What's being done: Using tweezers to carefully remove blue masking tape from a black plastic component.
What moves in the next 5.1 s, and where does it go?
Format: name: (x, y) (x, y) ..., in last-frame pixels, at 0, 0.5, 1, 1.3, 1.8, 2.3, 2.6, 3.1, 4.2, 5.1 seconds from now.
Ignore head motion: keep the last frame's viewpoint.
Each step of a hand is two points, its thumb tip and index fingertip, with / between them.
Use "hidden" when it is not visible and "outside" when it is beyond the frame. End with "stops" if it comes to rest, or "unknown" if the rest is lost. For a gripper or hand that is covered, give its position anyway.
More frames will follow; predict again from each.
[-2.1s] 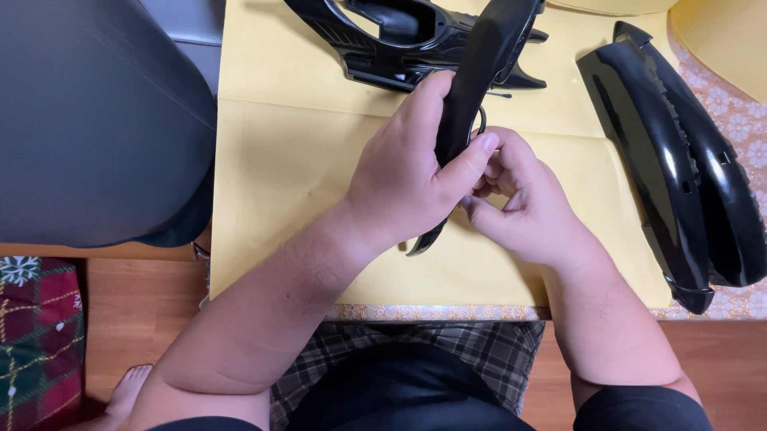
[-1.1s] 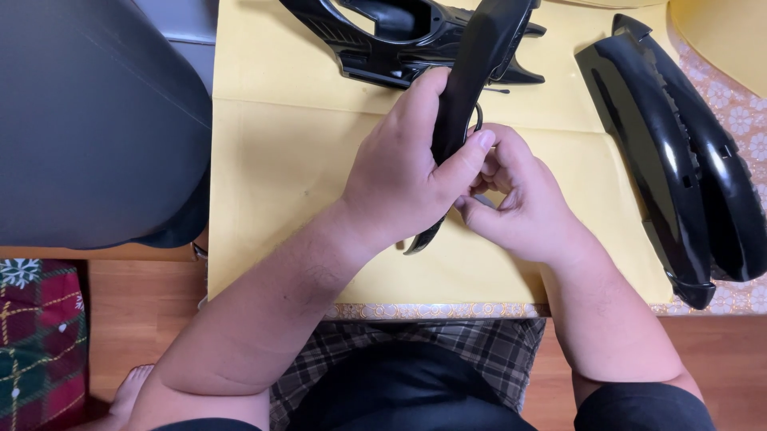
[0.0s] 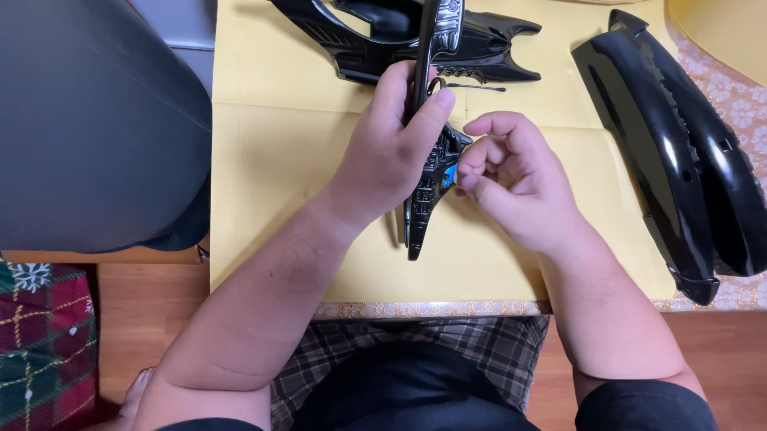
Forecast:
black forked plastic component with blue tape: (429, 102) (439, 108) (441, 106) (439, 107) (413, 95) (436, 90) (442, 92) (426, 88) (395, 75) (405, 81)
black tweezers: hidden hidden hidden hidden (516, 135) (516, 135) (516, 135) (516, 135) (512, 146) (472, 146)
black double-ended cotton swab: (476, 86) (476, 86) (476, 86) (476, 86) (476, 86) (476, 86) (476, 86) (476, 86) (476, 86) (496, 95)
left hand: (445, 94)/(436, 90) (464, 123)/(447, 88) (468, 125)/(450, 89) (463, 124)/(447, 86) (444, 102)/(417, 68) (471, 135)/(421, 71) (476, 142)/(427, 77) (464, 123)/(421, 71) (371, 44)/(413, 22) (389, 52)/(420, 28)
right hand: (469, 178)/(471, 134) (461, 189)/(457, 135) (463, 188)/(460, 137) (462, 182)/(458, 133) (455, 165)/(459, 176) (471, 175)/(473, 193) (463, 167)/(479, 192) (483, 164)/(482, 178) (508, 150)/(511, 152) (512, 103)/(499, 107)

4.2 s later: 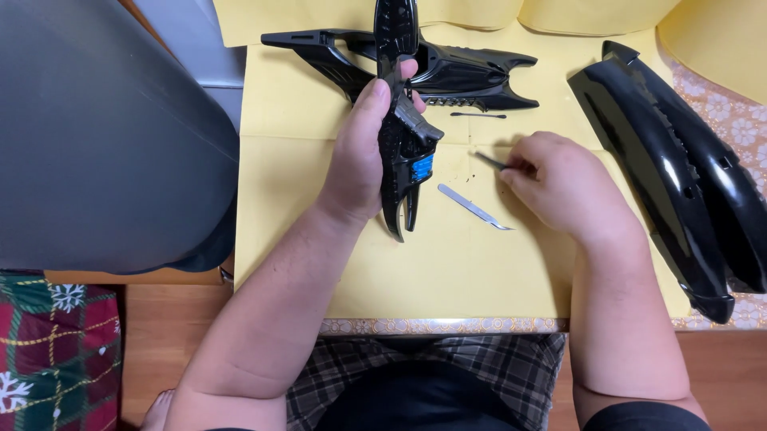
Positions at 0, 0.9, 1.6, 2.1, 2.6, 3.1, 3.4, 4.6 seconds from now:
black forked plastic component with blue tape: (401, 110) (411, 115) (418, 145) (419, 151) stops
black tweezers: (511, 170) (454, 171) stops
black double-ended cotton swab: (478, 115) (496, 123) (441, 191) stops
left hand: (380, 85)/(416, 65) (395, 91)/(423, 69) (441, 118)/(427, 131) stops
right hand: (511, 174)/(513, 175) (513, 130)/(501, 134) (456, 189)/(454, 189) (458, 188)/(456, 194) (454, 189)/(452, 193) (450, 189)/(448, 192) (454, 190)/(453, 193) (458, 188)/(454, 196)

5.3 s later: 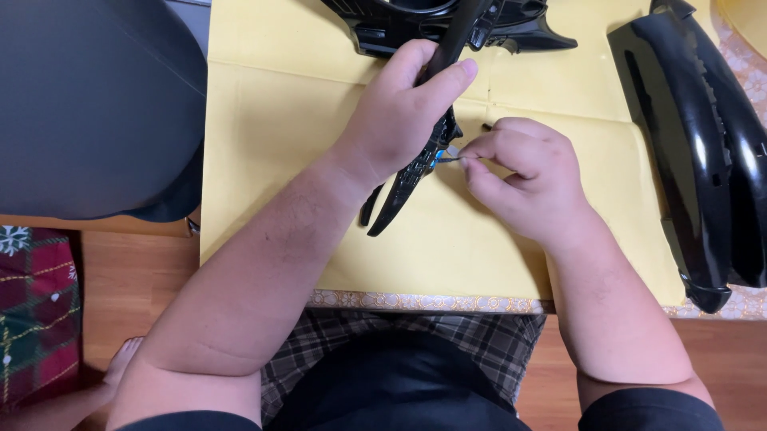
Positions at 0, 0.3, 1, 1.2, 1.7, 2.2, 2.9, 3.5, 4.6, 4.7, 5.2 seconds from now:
black forked plastic component with blue tape: (440, 103) (439, 103) (439, 102) (439, 104) (439, 104) (439, 104) (433, 98) (442, 89) (435, 68) stops
black double-ended cotton swab: (467, 158) (467, 163) (467, 158) (467, 157) (465, 160) (465, 162) (473, 145) (487, 147) (495, 144) (514, 134) (522, 129)
left hand: (468, 65)/(450, 81) (469, 65)/(449, 83) (468, 65)/(450, 81) (467, 64)/(451, 81) (467, 65)/(451, 82) (467, 65)/(451, 80) (462, 58)/(439, 82) (447, 75)/(473, 59) (418, 29)/(467, 25) (413, 30)/(465, 26) (409, 31)/(458, 35)
right hand: (468, 156)/(467, 161) (470, 160)/(466, 165) (468, 158)/(466, 163) (468, 155)/(469, 161) (469, 159)/(466, 163) (465, 160)/(463, 163) (473, 147)/(474, 156) (483, 145)/(485, 155) (488, 142)/(489, 145) (509, 134)/(508, 145) (511, 126)/(509, 125)

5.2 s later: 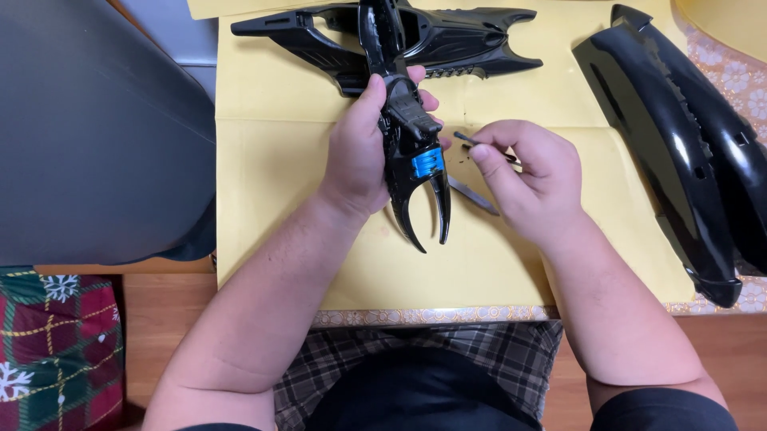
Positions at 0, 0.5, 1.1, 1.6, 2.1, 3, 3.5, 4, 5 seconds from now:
black forked plastic component with blue tape: (403, 104) (397, 104) (390, 106) (400, 113) (401, 116) (391, 118) (385, 126) stops
black tweezers: (467, 148) (467, 148) (547, 106) (502, 131) (501, 132) (511, 174) (496, 206) (497, 201) (495, 198)
black double-ended cotton swab: (487, 148) (508, 136) (507, 129) stops
left hand: (378, 76)/(424, 73) (367, 71)/(418, 66) (366, 66)/(402, 77) (375, 79)/(413, 79) (377, 81)/(415, 79) (360, 90)/(387, 73) (352, 107)/(367, 84) (355, 108)/(370, 85) (360, 110)/(365, 85)
right hand: (480, 147)/(479, 145) (508, 137)/(502, 138) (543, 108)/(559, 103) (497, 138)/(493, 129) (493, 138)/(491, 129) (494, 180)/(506, 161) (471, 200)/(486, 188) (472, 192)/(486, 182) (471, 189)/(485, 182)

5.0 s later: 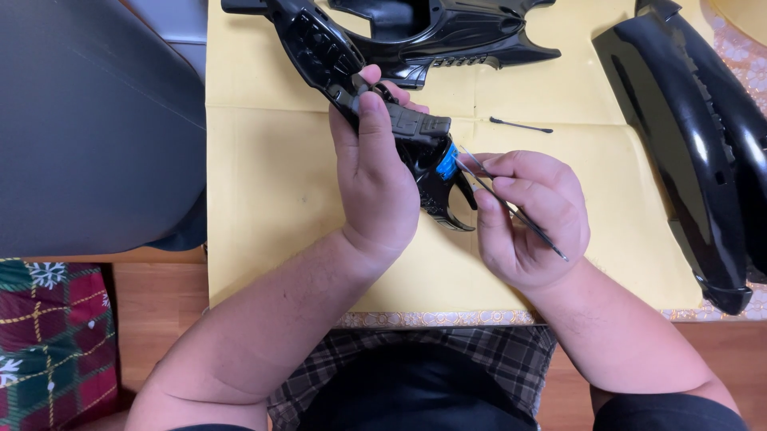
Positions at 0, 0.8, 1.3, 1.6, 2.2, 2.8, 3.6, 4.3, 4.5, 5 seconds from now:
black forked plastic component with blue tape: (395, 122) (396, 122) (397, 122) (397, 121) (396, 121) (409, 120) (403, 120) (463, 145) (456, 177) (456, 151)
black tweezers: (513, 206) (511, 203) (508, 202) (500, 201) (530, 197) (506, 174) (525, 147) (576, 128) (596, 120) (696, 164)
left hand: (366, 102)/(372, 74) (366, 102)/(374, 73) (367, 101)/(373, 72) (366, 100)/(374, 73) (366, 100)/(370, 70) (388, 108)/(393, 73) (383, 105)/(386, 73) (399, 135)/(456, 67) (457, 178)/(499, 151) (466, 189)/(494, 97)
right hand: (485, 193)/(501, 187) (482, 189)/(498, 184) (480, 191)/(496, 182) (476, 188)/(488, 182) (496, 181)/(509, 172) (459, 169)/(466, 144) (441, 192)/(479, 109) (517, 158)/(553, 87) (511, 181)/(514, 126) (718, 143)/(643, 151)

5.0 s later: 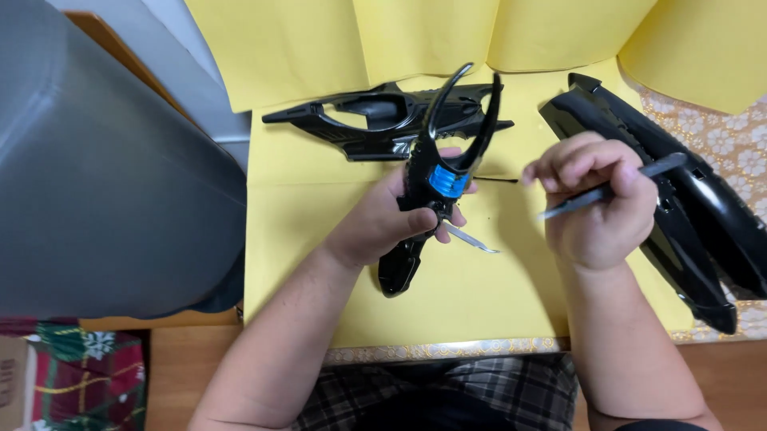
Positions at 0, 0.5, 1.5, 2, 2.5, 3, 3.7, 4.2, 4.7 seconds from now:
black tweezers: (611, 187) (510, 180) (506, 181) (506, 181) (510, 182) (507, 183) stops
left hand: (433, 220)/(458, 154) (427, 181)/(450, 144) stops
right hand: (620, 169)/(573, 182) (512, 184)/(505, 174) (503, 182)/(498, 174) (503, 180)/(495, 176) (504, 180)/(501, 177) (501, 182)/(497, 177) stops

